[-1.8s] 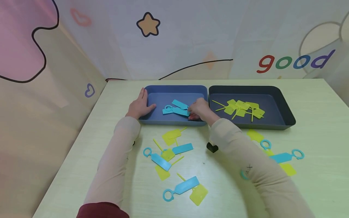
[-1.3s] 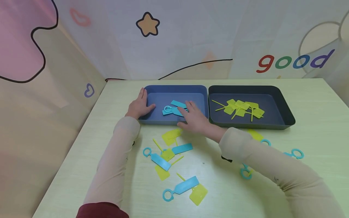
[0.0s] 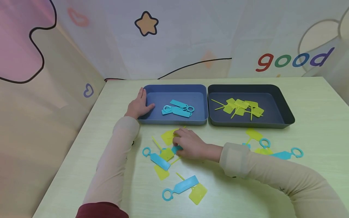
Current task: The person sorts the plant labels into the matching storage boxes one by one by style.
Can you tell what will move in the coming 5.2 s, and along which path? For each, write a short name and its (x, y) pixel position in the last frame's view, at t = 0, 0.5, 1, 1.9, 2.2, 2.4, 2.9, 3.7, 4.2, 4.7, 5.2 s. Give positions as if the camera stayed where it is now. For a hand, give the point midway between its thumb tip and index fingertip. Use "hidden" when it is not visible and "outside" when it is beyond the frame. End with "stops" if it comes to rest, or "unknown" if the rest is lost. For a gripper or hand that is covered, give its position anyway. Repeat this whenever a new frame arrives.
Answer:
blue ring-top plant label: (176, 149) (178, 148) (183, 131) (186, 109) (185, 111) stops
right hand: (178, 147) (187, 144) (184, 128) (189, 107) (188, 109) (189, 110) (191, 112) (181, 107) (174, 145) (180, 173) (185, 176)

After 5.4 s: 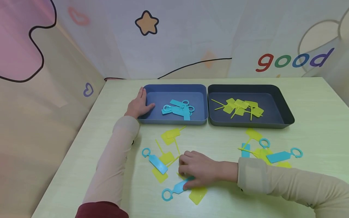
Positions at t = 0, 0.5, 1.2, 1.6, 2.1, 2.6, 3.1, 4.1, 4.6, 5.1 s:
blue ring-top plant label: (181, 187) (182, 186) (181, 179) (172, 134) (179, 99) (180, 106) (180, 109) stops
right hand: (186, 177) (188, 179) (188, 167) (180, 130) (184, 100) (185, 106) (185, 110) (169, 105) (154, 149) (158, 158)

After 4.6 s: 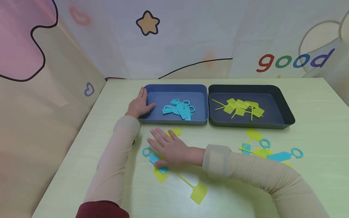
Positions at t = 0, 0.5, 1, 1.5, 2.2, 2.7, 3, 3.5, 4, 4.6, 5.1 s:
blue ring-top plant label: (155, 160) (156, 162) (157, 161) (157, 163) (181, 127) (216, 96) (229, 96) (221, 96) (201, 97) (183, 106) (183, 110)
right hand: (154, 149) (158, 158) (163, 161) (169, 156) (187, 124) (220, 99) (229, 100) (222, 99) (205, 100) (190, 106) (189, 109)

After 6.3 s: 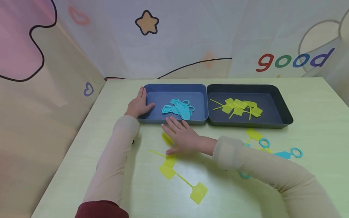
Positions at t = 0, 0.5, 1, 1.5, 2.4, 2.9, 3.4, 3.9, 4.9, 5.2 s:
yellow T-shaped plant label: (170, 160) (170, 160) (170, 158) (169, 158) (189, 119) (221, 99) (239, 105) stops
right hand: (166, 136) (169, 151) (172, 156) (173, 151) (192, 112) (224, 96) (242, 102) (244, 103) (206, 98) (183, 124)

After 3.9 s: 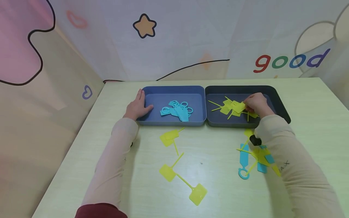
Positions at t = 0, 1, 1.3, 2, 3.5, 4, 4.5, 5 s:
right hand: (242, 104) (204, 100) (182, 126) (167, 166) stops

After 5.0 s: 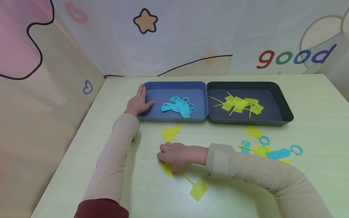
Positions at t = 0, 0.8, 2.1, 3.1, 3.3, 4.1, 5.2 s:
yellow T-shaped plant label: (167, 169) (167, 168) (174, 166) stops
right hand: (171, 163) (170, 161) (184, 154) (173, 163) stops

